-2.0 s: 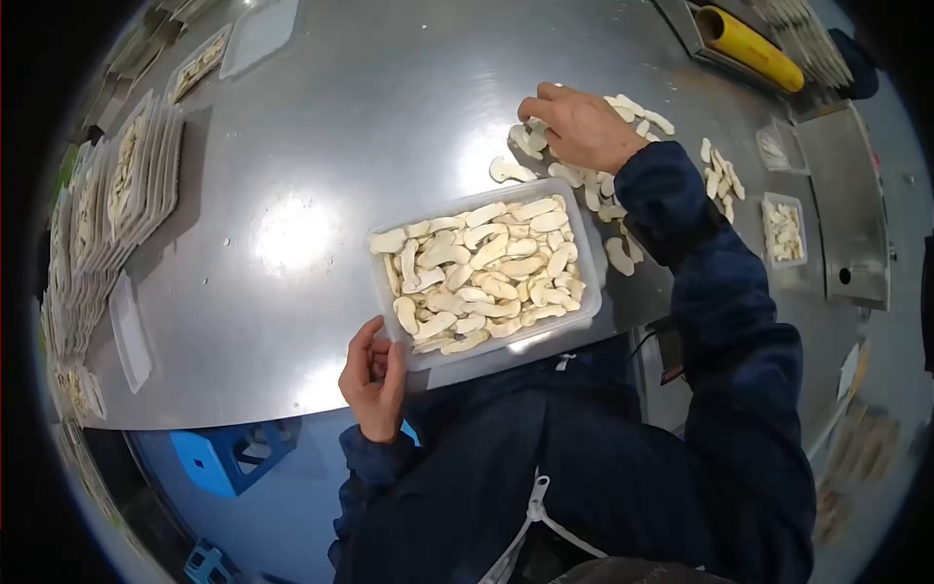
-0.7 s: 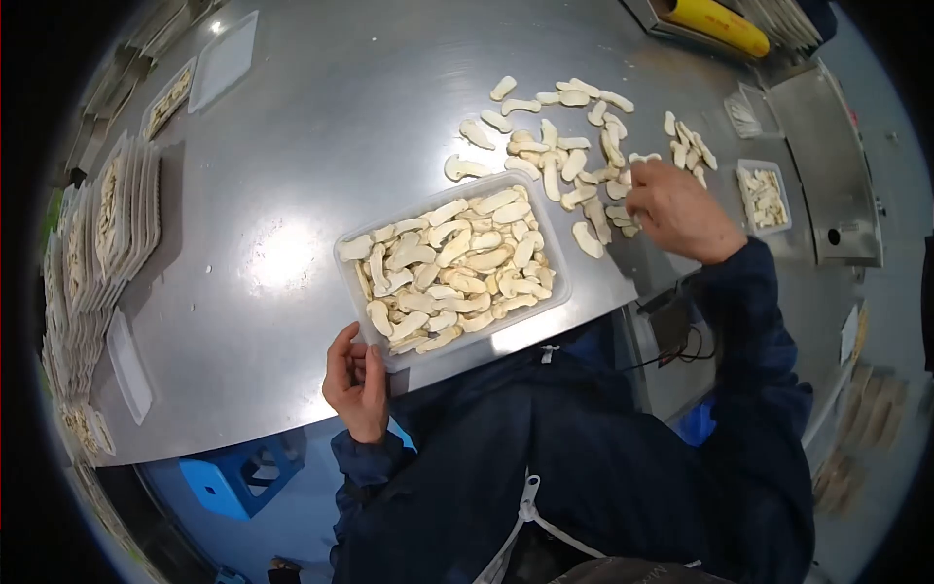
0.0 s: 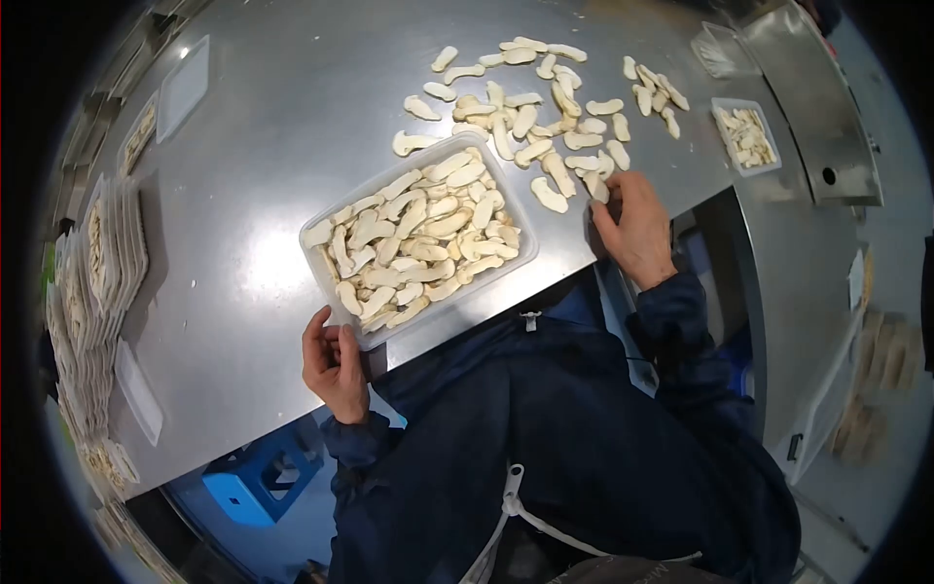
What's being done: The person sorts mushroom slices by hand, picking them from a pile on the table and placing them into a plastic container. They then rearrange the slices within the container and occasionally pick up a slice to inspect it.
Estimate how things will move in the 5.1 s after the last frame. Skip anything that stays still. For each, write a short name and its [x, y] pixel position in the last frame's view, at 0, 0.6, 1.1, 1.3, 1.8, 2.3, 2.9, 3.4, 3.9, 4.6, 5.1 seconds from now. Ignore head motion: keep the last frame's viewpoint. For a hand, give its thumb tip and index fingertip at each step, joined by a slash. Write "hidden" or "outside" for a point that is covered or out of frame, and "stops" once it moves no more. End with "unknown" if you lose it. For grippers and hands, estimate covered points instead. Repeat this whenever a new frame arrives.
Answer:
long pale mushroom slice: [595, 187] [597, 183] [355, 238] [323, 248] stops
cream mushroom slice: [439, 91] [439, 91] [439, 91] [439, 91] [439, 91] [439, 91] [439, 91] [459, 85] [454, 71] [328, 256] [323, 251]
right hand: [597, 204]/[612, 186] [602, 198]/[612, 185] [374, 242]/[369, 221] [329, 257]/[322, 240] [330, 253]/[321, 239] [422, 59]/[423, 53] [473, 81]/[476, 77] [467, 77]/[451, 70] [447, 78]/[443, 66] [336, 262]/[323, 251] [332, 257]/[317, 246]

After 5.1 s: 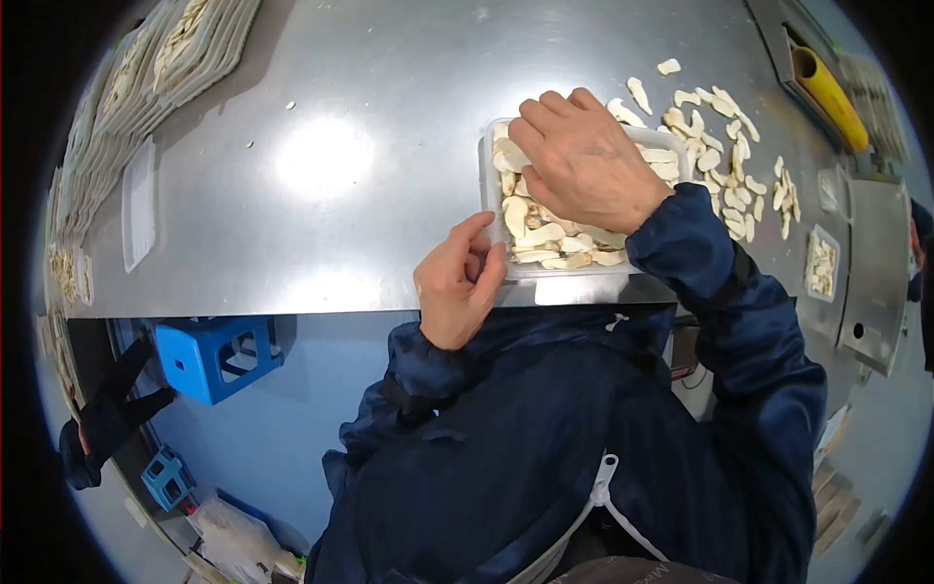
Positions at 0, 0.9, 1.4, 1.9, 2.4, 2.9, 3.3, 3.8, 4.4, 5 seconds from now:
cream mushroom slice: hidden [687, 143] [687, 143] [687, 143] [688, 139] [681, 139] [687, 131] [523, 182] [513, 172] [517, 176]
left hand: [492, 249]/[487, 217] [484, 244]/[470, 211] [483, 245]/[466, 214] [484, 247]/[467, 215] [489, 249]/[470, 216] [492, 250]/[475, 217] stops
right hand: [539, 166]/[534, 145] [772, 141]/[769, 133] [740, 116]/[736, 103] [707, 138]/[713, 128] [695, 153]/[703, 144] [691, 152]/[699, 142] [698, 144]/[706, 137] [553, 198]/[558, 177] [539, 187]/[545, 167] [805, 193]/[807, 191]

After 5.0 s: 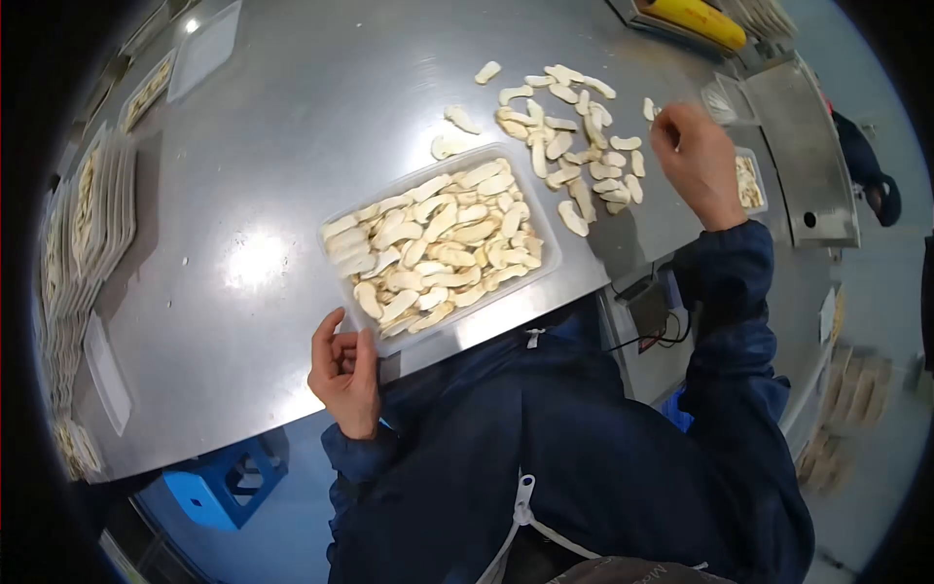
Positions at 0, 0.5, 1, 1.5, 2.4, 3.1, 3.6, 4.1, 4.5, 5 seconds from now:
right hand: [660, 128]/[662, 124] [635, 163]/[630, 153] [566, 146]/[587, 143] [575, 141]/[588, 139] [635, 102]/[638, 104] [610, 84]/[617, 82] [566, 128]/[557, 111] [532, 114]/[535, 108] [581, 98]/[583, 89] [540, 146]/[549, 132]

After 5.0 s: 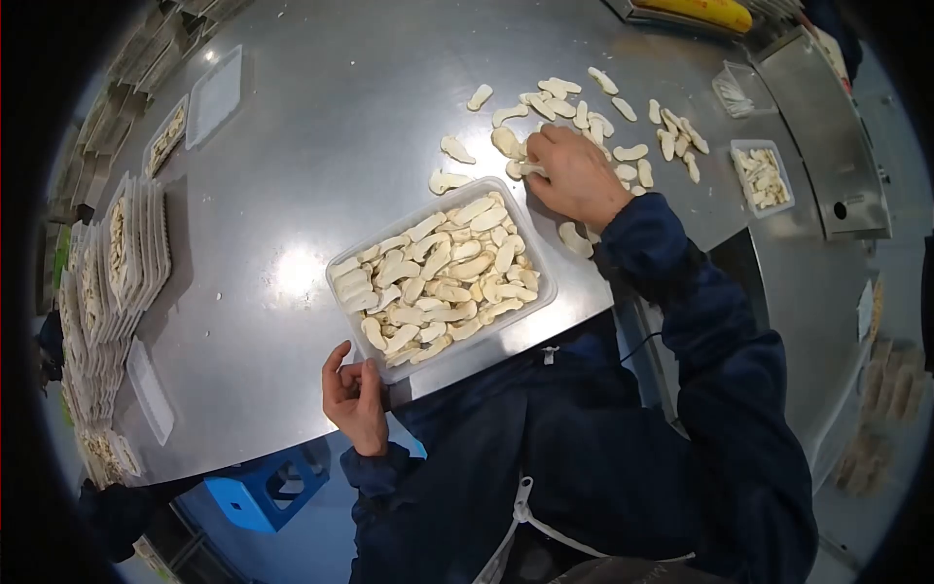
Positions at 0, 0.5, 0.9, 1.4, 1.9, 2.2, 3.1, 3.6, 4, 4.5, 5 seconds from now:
small cream mushroom slice: hidden hidden hidden hidden hidden hidden hidden hidden hidden [632, 266] [609, 248]
right hand: [531, 172]/[540, 156] [553, 163]/[552, 145] [557, 160]/[543, 137] [552, 159]/[546, 144] [546, 124]/[540, 116] [619, 99]/[617, 87] [640, 180]/[626, 165] [628, 213]/[624, 203] [626, 211]/[629, 204] [645, 284]/[651, 263] [604, 270]/[607, 254]

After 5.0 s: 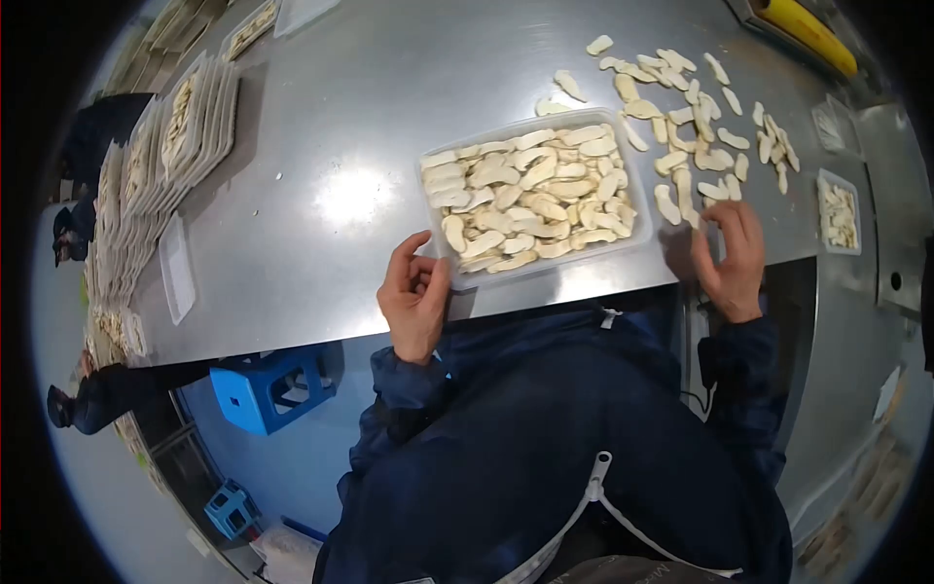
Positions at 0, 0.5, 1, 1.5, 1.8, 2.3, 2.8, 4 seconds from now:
small cream mushroom slice: [709, 213] [460, 210] [449, 205] stops
short oval mushroom slice: [741, 166] [741, 166] [741, 166] [741, 166] [741, 166] [741, 158] [742, 176] [453, 220]
left hand: [444, 263]/[427, 234] [447, 263]/[429, 236] [446, 264]/[431, 237] [439, 261]/[425, 235] [413, 266]/[401, 242] [404, 266]/[395, 246] stops
right hand: [701, 232]/[709, 216] [472, 220]/[462, 202] [464, 213]/[456, 197] [635, 132]/[639, 119] [776, 191]/[777, 186] [745, 168]/[754, 171] [750, 184]/[759, 175] [466, 226]/[460, 218]

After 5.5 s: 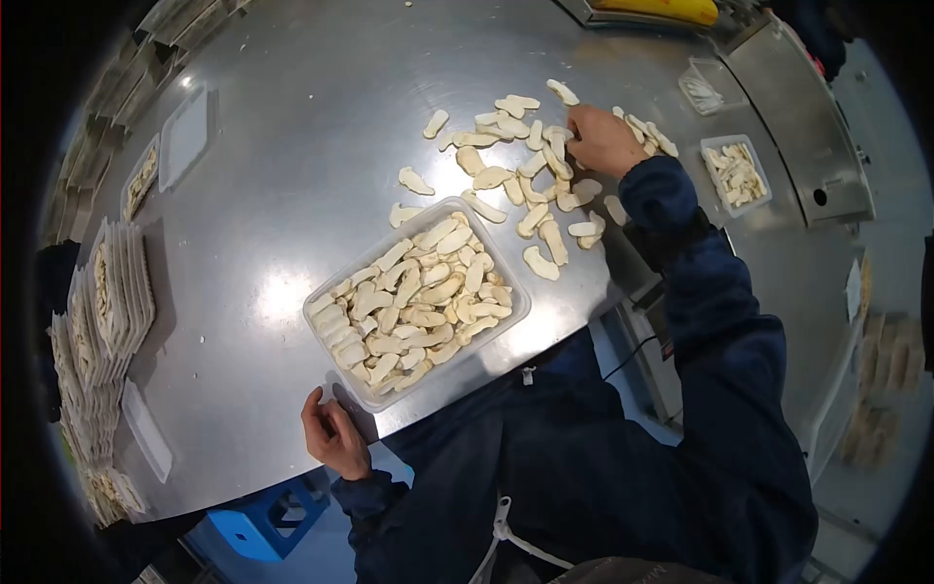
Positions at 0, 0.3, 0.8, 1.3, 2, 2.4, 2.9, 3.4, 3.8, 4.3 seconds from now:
short pale mushroom slice: hidden hidden hidden [523, 101] [514, 98] [509, 96] [643, 228] [640, 233] [540, 261] [353, 370]
small curved mushroom slice: [522, 102] [522, 102] [504, 105] [491, 81] stops
right hand: [576, 141]/[576, 131] [587, 130]/[588, 124] [508, 135]/[508, 121] [531, 62]/[532, 63] [530, 102]/[533, 91] [520, 100]/[524, 93] [654, 226]/[649, 215] [642, 245]/[656, 236] [550, 278]/[558, 258] [371, 372]/[358, 359]

